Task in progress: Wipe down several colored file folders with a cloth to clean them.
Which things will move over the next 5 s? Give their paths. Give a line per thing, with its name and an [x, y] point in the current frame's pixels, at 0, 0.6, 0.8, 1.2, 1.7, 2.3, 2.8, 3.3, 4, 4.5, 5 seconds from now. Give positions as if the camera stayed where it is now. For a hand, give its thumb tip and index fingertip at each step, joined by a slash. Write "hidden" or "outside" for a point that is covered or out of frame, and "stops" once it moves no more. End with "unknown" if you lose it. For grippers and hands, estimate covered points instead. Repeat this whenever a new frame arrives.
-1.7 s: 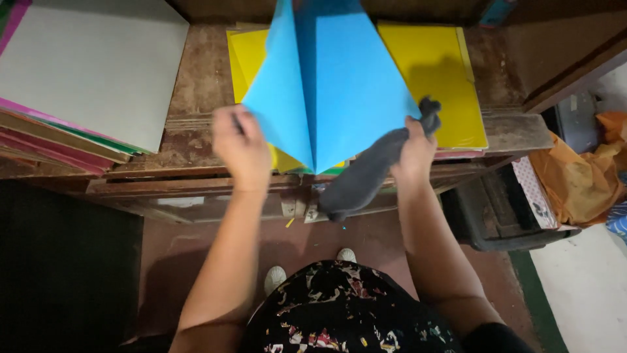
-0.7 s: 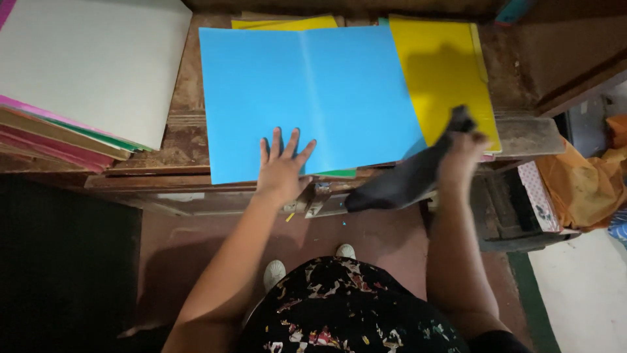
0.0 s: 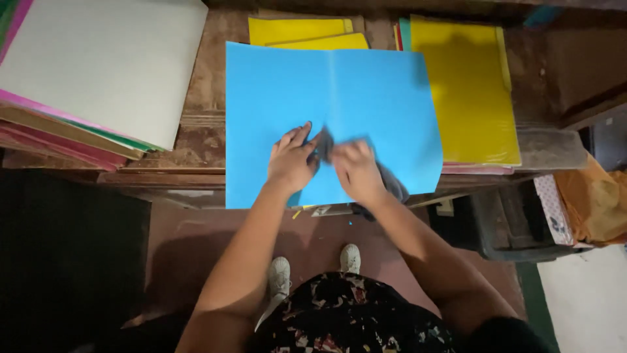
blue file folder: [335, 124] [334, 124] [335, 123] [336, 124] [329, 127] [330, 130] [331, 130] [334, 132] [325, 139] [326, 128] [346, 120]
dark gray cloth: [367, 172] [354, 181] [352, 197] [421, 181] [374, 150] [377, 173] [417, 202] [463, 179] [382, 158] [356, 142] [332, 150]
left hand: [318, 158]/[319, 137] [315, 154]/[320, 136] [316, 154]/[322, 134] [314, 157]/[321, 137] [334, 158]/[314, 126] [334, 160]/[315, 119] [337, 158]/[315, 119] [337, 157]/[316, 118] [330, 168]/[324, 129] [291, 141]/[279, 123] [252, 130]/[248, 109]
right hand: [338, 163]/[332, 160] [337, 182]/[327, 176] [364, 196]/[352, 188] [452, 151]/[452, 138] [320, 113]/[314, 96] [335, 159]/[322, 130] [448, 175]/[441, 154] [516, 113]/[512, 69] [382, 98]/[387, 83] [348, 109]/[336, 91] [296, 144]/[279, 130]

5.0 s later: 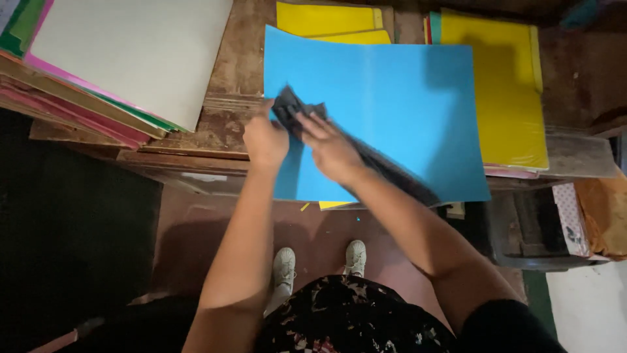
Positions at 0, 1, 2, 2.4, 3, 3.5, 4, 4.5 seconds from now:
blue file folder: [370, 120] [361, 119] [355, 110] [355, 109] [379, 111] [482, 104] [500, 108] [491, 104]
dark gray cloth: [353, 149] [321, 183] [423, 185] [398, 176] [421, 182] [505, 172] [515, 168] [454, 208]
left hand: [273, 122]/[271, 100] [271, 126]/[256, 96] [372, 163]/[371, 141] [327, 139]/[303, 112] [328, 130]/[317, 107] [428, 149]/[428, 115] [456, 159]/[451, 130] [455, 169]/[452, 138]
right hand: [316, 140]/[300, 124] [339, 189]/[315, 170] [431, 160]/[457, 141] [391, 160]/[399, 160] [424, 165]/[441, 154] [512, 155]/[530, 152] [510, 164]/[537, 141] [462, 175]/[468, 159]

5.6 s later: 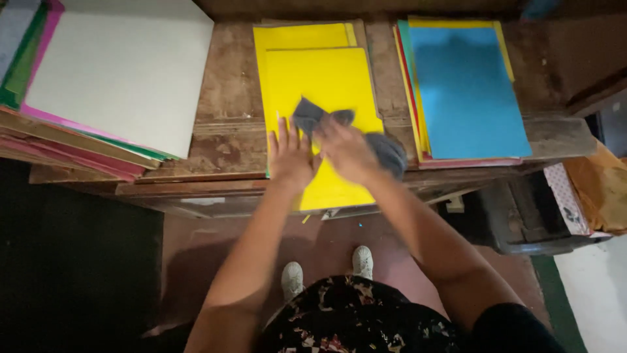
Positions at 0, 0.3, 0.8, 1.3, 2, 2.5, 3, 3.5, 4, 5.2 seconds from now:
dark gray cloth: [353, 135] [374, 112] [377, 102] [367, 84] [379, 120] [378, 108] [393, 119] [355, 116] [346, 149] [387, 163]
glossy yellow file folder: [321, 126] [325, 128] [326, 131] [326, 126] [348, 157] [343, 159] [345, 160] [332, 121] [329, 125] [330, 113]
left hand: [323, 151]/[306, 125] [325, 151]/[312, 126] [321, 136]/[317, 119] [316, 130]/[320, 110] [337, 162]/[342, 144] [334, 164]/[341, 142] [342, 165]/[337, 142] [321, 127]/[311, 106] [312, 206]/[306, 154] [322, 194]/[320, 164]
right hand: [336, 139]/[322, 119] [344, 116]/[338, 99] [344, 96]/[344, 84] [336, 79]/[335, 64] [344, 107]/[335, 99] [347, 88]/[341, 75] [376, 99]/[371, 80] [349, 98]/[342, 78] [295, 143]/[281, 130] [385, 145]/[368, 125]

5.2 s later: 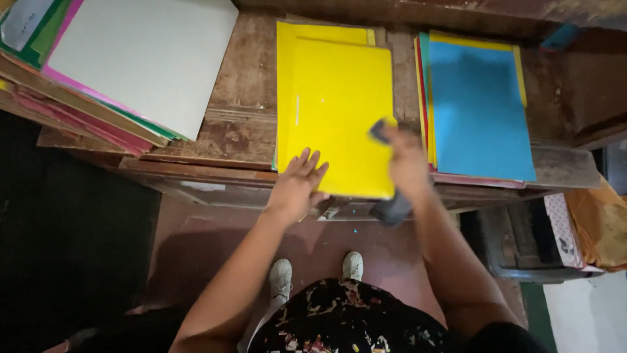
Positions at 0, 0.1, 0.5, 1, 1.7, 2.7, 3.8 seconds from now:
dark gray cloth: [394, 172] [403, 181] [322, 182] [321, 200] [392, 190] [396, 210] [376, 186]
glossy yellow file folder: [343, 116] [337, 105] [341, 106] [343, 107] [345, 110] [410, 111] [350, 142]
left hand: [326, 196]/[327, 165] [324, 183]/[323, 159] [304, 154]/[302, 133] [327, 145]/[318, 145] [369, 205]/[375, 155] [395, 193]/[408, 136] [343, 165]/[329, 138]
right hand: [395, 153]/[380, 131] [419, 148]/[411, 121] [321, 173]/[318, 153] [322, 192]/[311, 176] [422, 180]/[415, 157] [407, 164]/[419, 143] [355, 150]/[350, 128]

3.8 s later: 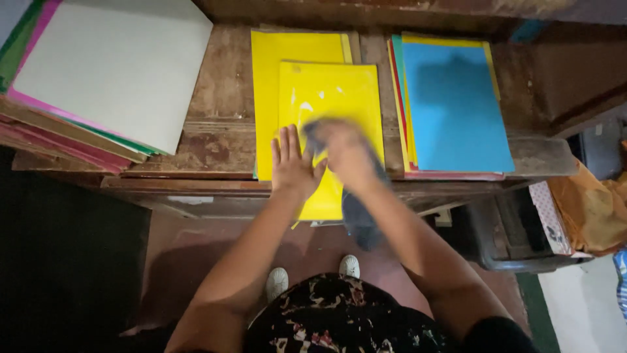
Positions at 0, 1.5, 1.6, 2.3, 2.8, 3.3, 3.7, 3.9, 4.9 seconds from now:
dark gray cloth: [358, 176] [383, 132] [372, 117] [343, 115] [374, 130] [380, 148] [351, 160] [337, 167] [339, 183]
glossy yellow file folder: [330, 137] [325, 137] [324, 138] [334, 140] [326, 138] [326, 120] [318, 113] [317, 110] [332, 106]
left hand: [325, 159]/[310, 135] [333, 162]/[317, 129] [332, 163]/[317, 130] [330, 167]/[315, 134] [329, 166]/[313, 131] [322, 143]/[308, 115] [286, 168]/[296, 150] [290, 172]/[283, 151] [292, 112]/[301, 100]
right hand: [335, 143]/[328, 123] [341, 92]/[346, 80] [319, 94]/[322, 86] [287, 104]/[288, 100] [329, 136]/[331, 120] [372, 142]/[375, 132] [308, 176]/[310, 155] [300, 189]/[301, 174] [374, 136]/[374, 117]

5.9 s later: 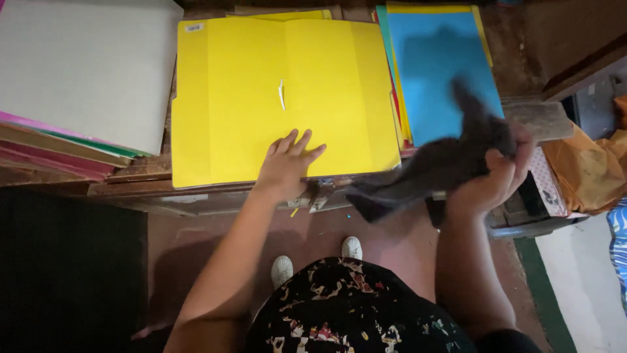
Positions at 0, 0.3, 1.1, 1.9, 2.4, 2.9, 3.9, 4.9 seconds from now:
dark gray cloth: [443, 159] [373, 107] [340, 152] [442, 137] [339, 119] [346, 124] [347, 153] [330, 150]
glossy yellow file folder: [286, 100] [286, 100] [284, 105] [288, 115] [296, 116] [292, 111] [294, 121] [337, 92]
left hand: [305, 183]/[322, 150] [297, 185]/[321, 158] [286, 173]/[294, 133] [294, 190]/[327, 168] [302, 157]/[295, 128] [299, 153]/[285, 122] [299, 206]/[313, 155] [336, 169]/[346, 153]
right hand: [484, 144]/[501, 122] [367, 117]/[374, 92] [344, 150]/[335, 131] [471, 129]/[469, 104] [303, 123]/[297, 99] [318, 85]/[315, 70] [344, 122]/[343, 104] [327, 131]/[325, 110]

